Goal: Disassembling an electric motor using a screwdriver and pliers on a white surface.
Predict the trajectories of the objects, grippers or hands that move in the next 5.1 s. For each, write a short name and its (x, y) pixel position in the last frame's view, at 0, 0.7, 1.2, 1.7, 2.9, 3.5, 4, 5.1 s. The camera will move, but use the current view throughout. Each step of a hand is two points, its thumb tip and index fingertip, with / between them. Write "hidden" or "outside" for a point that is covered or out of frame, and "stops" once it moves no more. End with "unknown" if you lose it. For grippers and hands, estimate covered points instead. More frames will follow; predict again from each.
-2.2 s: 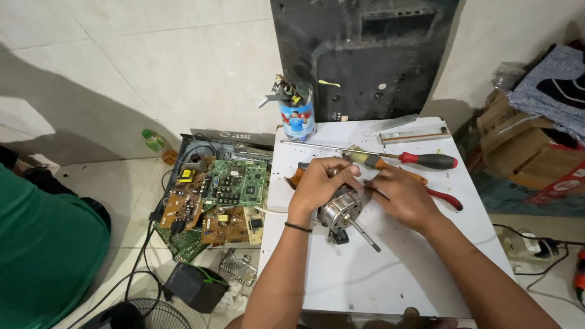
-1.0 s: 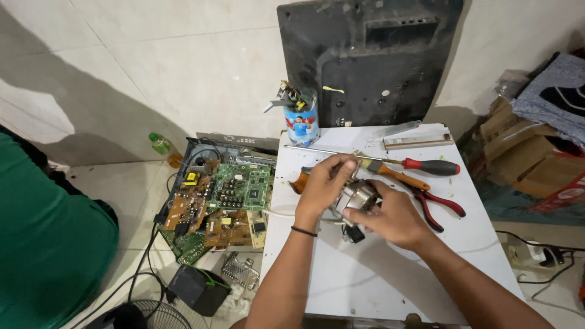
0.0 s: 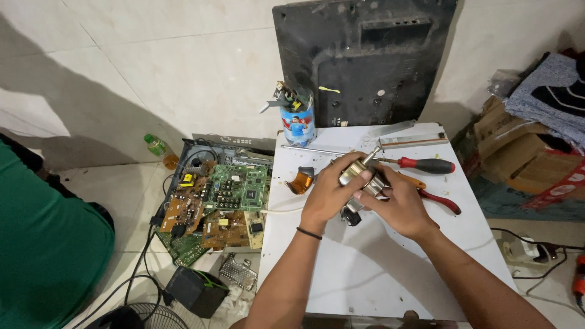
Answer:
silver electric fan motor: (364, 181) (362, 181) (361, 180) (368, 179) (341, 175) (359, 187) (388, 164) (376, 175)
left hand: (371, 174)/(367, 157) (368, 174)/(366, 157) (372, 177)/(366, 154) (378, 181)/(361, 139) (329, 155)/(338, 141) (343, 146)/(358, 152) (348, 181)/(353, 182) (378, 185)/(366, 158)
right hand: (358, 194)/(370, 175) (356, 192)/(369, 179) (358, 197)/(366, 171) (360, 199)/(376, 161) (367, 199)/(366, 165) (352, 219)/(367, 165) (386, 169)/(396, 169) (374, 201)/(382, 161)

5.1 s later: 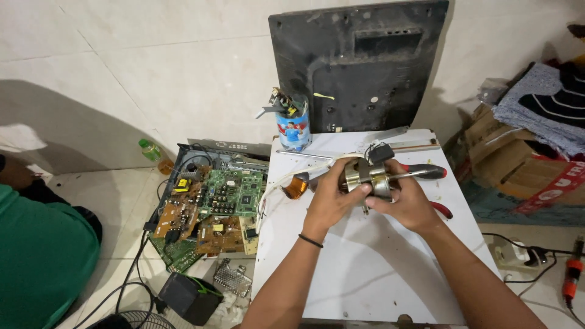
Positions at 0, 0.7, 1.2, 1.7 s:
silver electric fan motor: (369, 178) (356, 188) (334, 199) (330, 199)
long screwdriver with red and black handle: (409, 170) (409, 170) (409, 170) (376, 165)
left hand: (371, 187)/(360, 162) (356, 184)/(346, 175) (328, 167)/(326, 170) (317, 172)/(319, 174)
right hand: (368, 204)/(375, 165) (361, 206)/(365, 173) (380, 174)/(375, 167) (413, 177)/(410, 167)

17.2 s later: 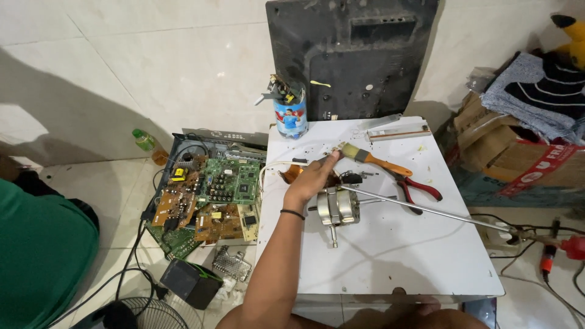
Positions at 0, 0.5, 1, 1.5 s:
long screwdriver with red and black handle: hidden hidden (470, 266) (461, 257)
left hand: (341, 149)/(333, 170) (347, 161)/(341, 181) (346, 162)/(343, 166) (355, 206)/(328, 178)

